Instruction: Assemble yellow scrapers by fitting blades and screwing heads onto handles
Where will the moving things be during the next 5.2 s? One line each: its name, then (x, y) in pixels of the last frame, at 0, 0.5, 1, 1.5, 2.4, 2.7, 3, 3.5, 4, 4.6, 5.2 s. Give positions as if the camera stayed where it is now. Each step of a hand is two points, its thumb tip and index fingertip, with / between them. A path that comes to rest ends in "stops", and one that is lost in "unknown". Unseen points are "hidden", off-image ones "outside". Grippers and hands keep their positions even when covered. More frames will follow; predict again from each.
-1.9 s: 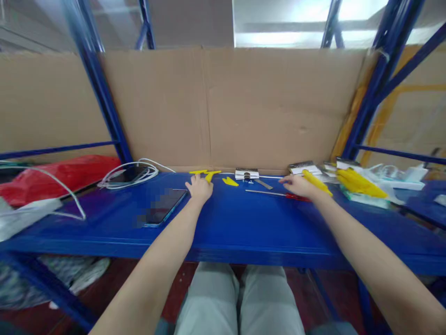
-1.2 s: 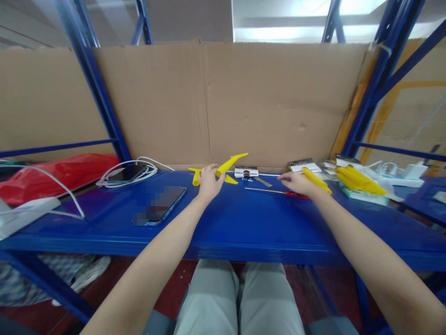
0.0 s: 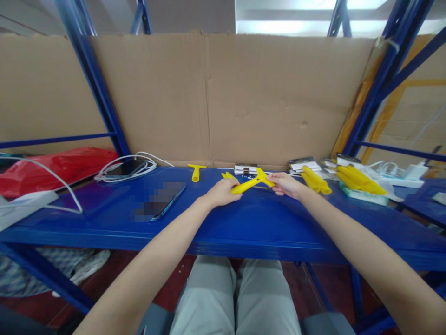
yellow scraper handle: (249, 184) (235, 201) (227, 206) (223, 206) (223, 207) (223, 206) (222, 207) (222, 206) (223, 201) (225, 198) (225, 197)
metal scraper blade: (263, 179) (263, 179) (263, 179) (263, 179) (262, 178) (262, 178) (266, 173) (274, 160) (242, 172) (248, 179) (250, 181)
left hand: (241, 194)/(240, 190) (245, 201)/(249, 185) (235, 200)/(242, 189) (232, 199)/(236, 188) (234, 200)/(237, 187) (233, 200)/(238, 188) (233, 200)/(238, 188) (234, 199)/(237, 187) (234, 196)/(243, 181) stops
right hand: (263, 178)/(267, 179) (252, 187)/(253, 191) (261, 184)/(256, 187) (270, 179)/(267, 182) (263, 182)/(268, 183) (266, 182)/(269, 183) (270, 177)/(271, 176) (279, 163)/(283, 164) (244, 178)/(253, 177) (253, 189)/(259, 189) (250, 188)/(259, 189)

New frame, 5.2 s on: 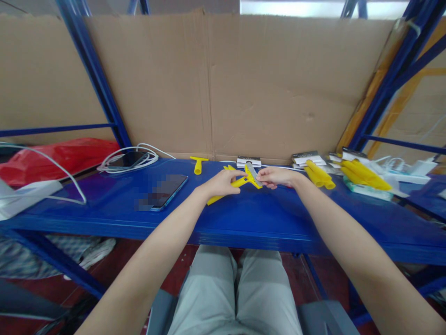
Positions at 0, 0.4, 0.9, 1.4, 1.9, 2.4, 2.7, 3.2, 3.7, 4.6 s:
yellow scraper handle: (227, 190) (227, 189) (228, 189) (229, 182) (228, 183) (227, 189) (228, 190) (227, 188) (224, 188) (211, 190)
metal scraper blade: (254, 174) (254, 174) (254, 173) (251, 172) (249, 174) (252, 187) (254, 188) (255, 185) (249, 183) (238, 186)
left hand: (237, 189)/(246, 174) (236, 189)/(247, 175) (236, 187)/(247, 173) (234, 182)/(244, 166) (236, 183)/(247, 171) (237, 193)/(250, 183) (240, 193)/(252, 186) (241, 189)/(254, 179) (238, 190)/(249, 180) (229, 190)/(238, 185)
right hand: (253, 181)/(262, 182) (255, 182)/(260, 183) (256, 180)/(259, 180) (250, 179)/(254, 180) (248, 182)/(253, 183) (251, 183)/(254, 182) (249, 178)/(252, 179) (248, 174)/(254, 174) (244, 177)/(246, 179) (244, 186)/(239, 186)

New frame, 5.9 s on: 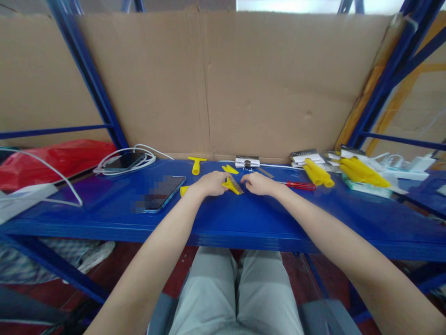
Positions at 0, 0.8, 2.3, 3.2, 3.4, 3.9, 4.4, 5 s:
yellow scraper clamp plate: (229, 169) (229, 170) (258, 155) (240, 182) (239, 182) (238, 185) stops
right hand: (249, 183)/(240, 184) (229, 169)/(236, 168) (268, 152)/(261, 150) (241, 181)/(240, 173) (240, 180)/(239, 176) (239, 182)/(237, 178) stops

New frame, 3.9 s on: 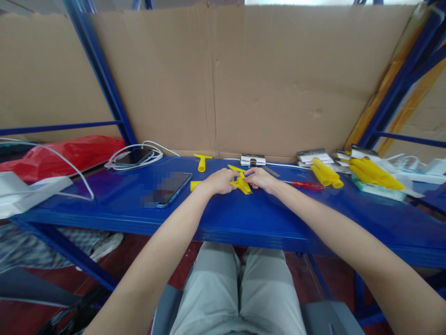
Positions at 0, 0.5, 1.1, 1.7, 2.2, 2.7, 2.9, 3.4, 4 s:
yellow scraper clamp plate: (244, 182) (245, 184) (245, 185) (247, 182) (247, 183) (254, 176) (265, 183) (270, 186) (276, 190)
left hand: (235, 187)/(240, 175) (233, 187)/(241, 182) (233, 186)/(239, 182) (236, 183)/(242, 180) (236, 186)/(244, 182) (235, 186)/(237, 183) stops
right hand: (244, 180)/(243, 176) (241, 181)/(244, 178) (244, 182)/(244, 179) (248, 181)/(248, 183) (242, 182)/(247, 186) (256, 179)/(256, 179) (266, 184)/(265, 185) (248, 183)/(254, 187) (252, 187)/(259, 186)

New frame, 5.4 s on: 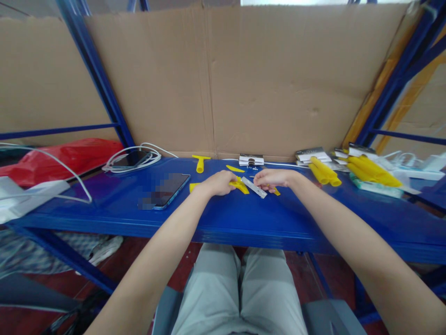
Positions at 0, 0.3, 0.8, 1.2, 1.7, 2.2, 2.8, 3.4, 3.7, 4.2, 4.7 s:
metal scraper blade: (254, 187) (255, 190) (255, 189) (252, 179) (249, 179) (248, 177) (249, 175) (249, 174) (249, 175) (245, 182) (246, 185)
left hand: (234, 187)/(237, 184) (234, 187)/(237, 184) (236, 185)/(239, 183) (238, 184)/(242, 180) (238, 182)/(241, 179) (236, 181)/(249, 178) (236, 179)/(248, 177) (236, 179)/(248, 176) (238, 181)/(249, 176) (236, 186)/(245, 182) (235, 188)/(245, 186)
right hand: (253, 189)/(258, 187) (256, 189)/(257, 189) (253, 189)/(255, 188) (250, 178)/(254, 176) (248, 179)/(251, 179) (246, 177)/(250, 178) (247, 183)/(252, 182) (246, 183)/(249, 184) (248, 183)/(250, 184) (254, 177)/(259, 182) (262, 180)/(267, 182)

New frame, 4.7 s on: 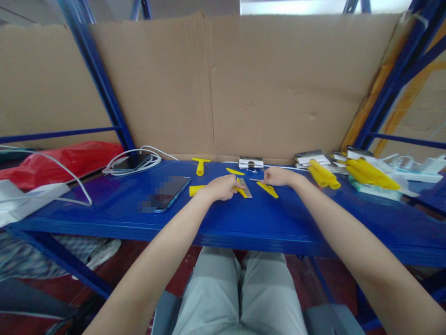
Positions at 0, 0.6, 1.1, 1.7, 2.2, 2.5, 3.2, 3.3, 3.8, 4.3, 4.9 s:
yellow scraper handle: (216, 190) (217, 192) (217, 191) (217, 191) (218, 192) (218, 192) (224, 181) (224, 181) (224, 182) (223, 185) (224, 186)
metal scraper blade: (245, 188) (246, 189) (246, 189) (247, 189) (247, 189) (247, 189) (255, 170) (255, 172) (255, 173) (253, 176) (254, 187)
yellow scraper clamp plate: (268, 190) (268, 190) (267, 180) (257, 184) (253, 184) (252, 184) (266, 177) (267, 179) (266, 179) (263, 183) (255, 174)
left hand: (235, 191)/(245, 189) (235, 191)/(248, 191) (236, 192)/(247, 191) (235, 192)/(246, 190) (236, 192)/(246, 190) (236, 192)/(247, 190) (240, 177)/(252, 172) (240, 177)/(252, 173) (239, 178)/(253, 175) (239, 182)/(252, 179) (241, 184)/(251, 183)
right hand: (262, 183)/(267, 185) (263, 192)/(272, 191) (261, 184)/(265, 183) (256, 184)/(253, 183) (251, 182)/(249, 178) (250, 182)/(248, 177) (259, 171)/(258, 175) (256, 174)/(258, 178) (254, 177)/(258, 180) (255, 181)/(258, 185) (255, 176)/(253, 170)

